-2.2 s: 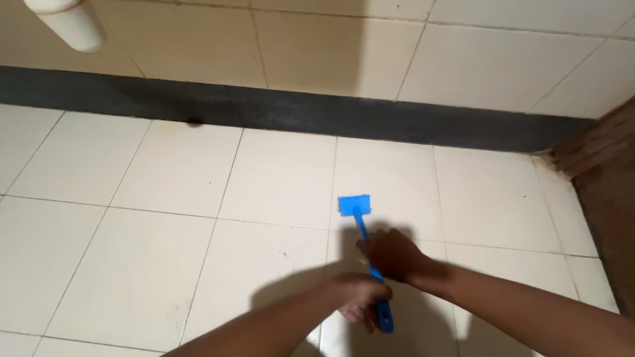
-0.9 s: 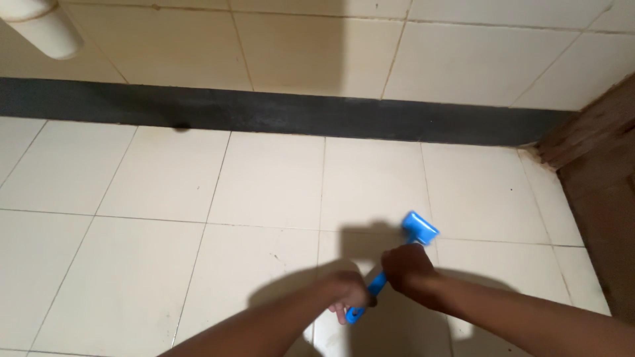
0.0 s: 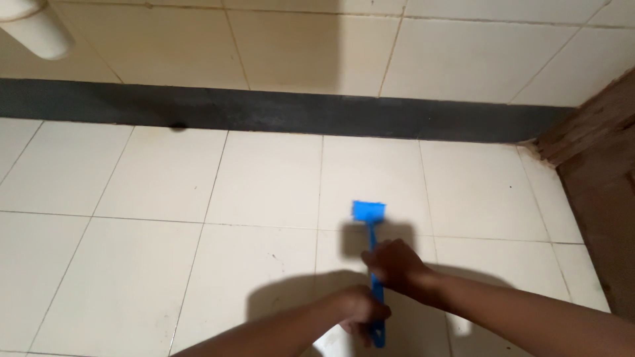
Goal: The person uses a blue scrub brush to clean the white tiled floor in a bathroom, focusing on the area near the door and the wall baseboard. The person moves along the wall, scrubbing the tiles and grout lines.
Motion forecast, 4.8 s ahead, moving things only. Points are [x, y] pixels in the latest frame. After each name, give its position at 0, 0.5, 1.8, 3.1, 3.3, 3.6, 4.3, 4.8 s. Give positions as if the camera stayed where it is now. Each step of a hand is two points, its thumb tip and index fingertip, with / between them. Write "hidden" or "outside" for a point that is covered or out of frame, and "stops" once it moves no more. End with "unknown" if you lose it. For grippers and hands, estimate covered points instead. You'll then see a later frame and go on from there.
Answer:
blue long-handled scrub brush: [372, 235] [351, 240] [346, 202] [281, 212] [288, 207] [293, 193] [294, 187] [274, 183]
left hand: [389, 313]/[376, 330] [393, 307]/[386, 328] [365, 257]/[363, 264] [292, 259]/[298, 269] [297, 252]/[299, 267] [294, 246]/[301, 256] [293, 225]/[302, 239] [273, 221]/[283, 232]
right hand: [373, 268]/[375, 264] [364, 264]/[365, 261] [353, 227]/[349, 221] [271, 230]/[272, 236] [280, 223]/[280, 232] [285, 211]/[286, 220] [290, 210]/[296, 221] [270, 208]/[272, 219]

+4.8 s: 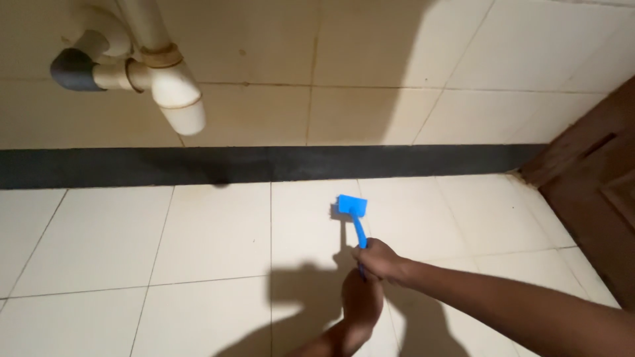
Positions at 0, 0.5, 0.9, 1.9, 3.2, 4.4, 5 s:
blue long-handled scrub brush: [359, 228] [323, 220] [295, 209] [328, 201] [340, 197] [361, 204] [336, 205]
left hand: [371, 265]/[376, 274] [321, 261]/[325, 269] [287, 246]/[299, 263] [333, 235]/[337, 241] [341, 238]/[346, 254] [366, 247]/[370, 261] [352, 248]/[359, 258]
right hand: [355, 252]/[360, 263] [306, 239]/[303, 249] [286, 225]/[280, 239] [324, 211]/[319, 222] [336, 213]/[335, 217] [357, 213]/[353, 222] [334, 221]/[335, 221]

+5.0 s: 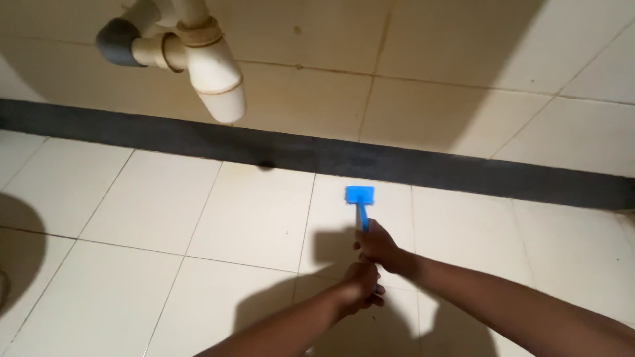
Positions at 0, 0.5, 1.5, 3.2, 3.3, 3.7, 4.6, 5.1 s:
blue long-handled scrub brush: [363, 215] [340, 211] [335, 225] [390, 224] [393, 224] [389, 233] [355, 231] [321, 229]
left hand: [373, 266]/[379, 277] [358, 263]/[362, 265] [365, 278]/[374, 293] [371, 277]/[375, 285] [373, 277]/[377, 287] [373, 282]/[376, 298] [366, 295]/[373, 304] [360, 285]/[367, 291]
right hand: [358, 233]/[359, 231] [337, 231]/[337, 227] [356, 248]/[333, 226] [393, 239]/[388, 234] [394, 248]/[393, 241] [392, 261]/[392, 254] [356, 253]/[353, 244] [346, 250]/[326, 229]

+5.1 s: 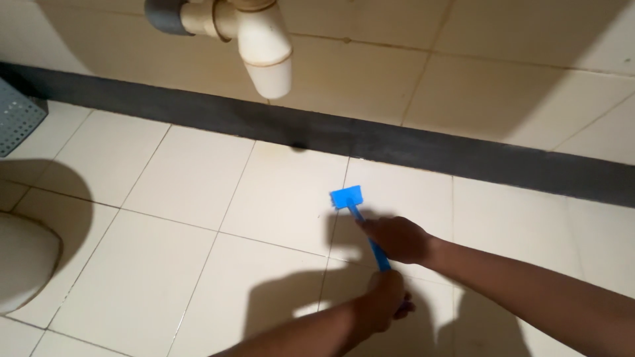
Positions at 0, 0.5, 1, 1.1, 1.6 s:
blue long-handled scrub brush: [357, 215] [371, 220] [390, 227] [381, 229] [411, 235]
left hand: [395, 276]/[401, 282] [397, 277]/[397, 284] [398, 281]/[401, 296] [401, 287]/[404, 299] [411, 288]/[412, 303]
right hand: [383, 239]/[362, 215] [372, 227]/[367, 231] [388, 236]/[381, 247] [387, 238]/[379, 251] [403, 243]/[395, 253]

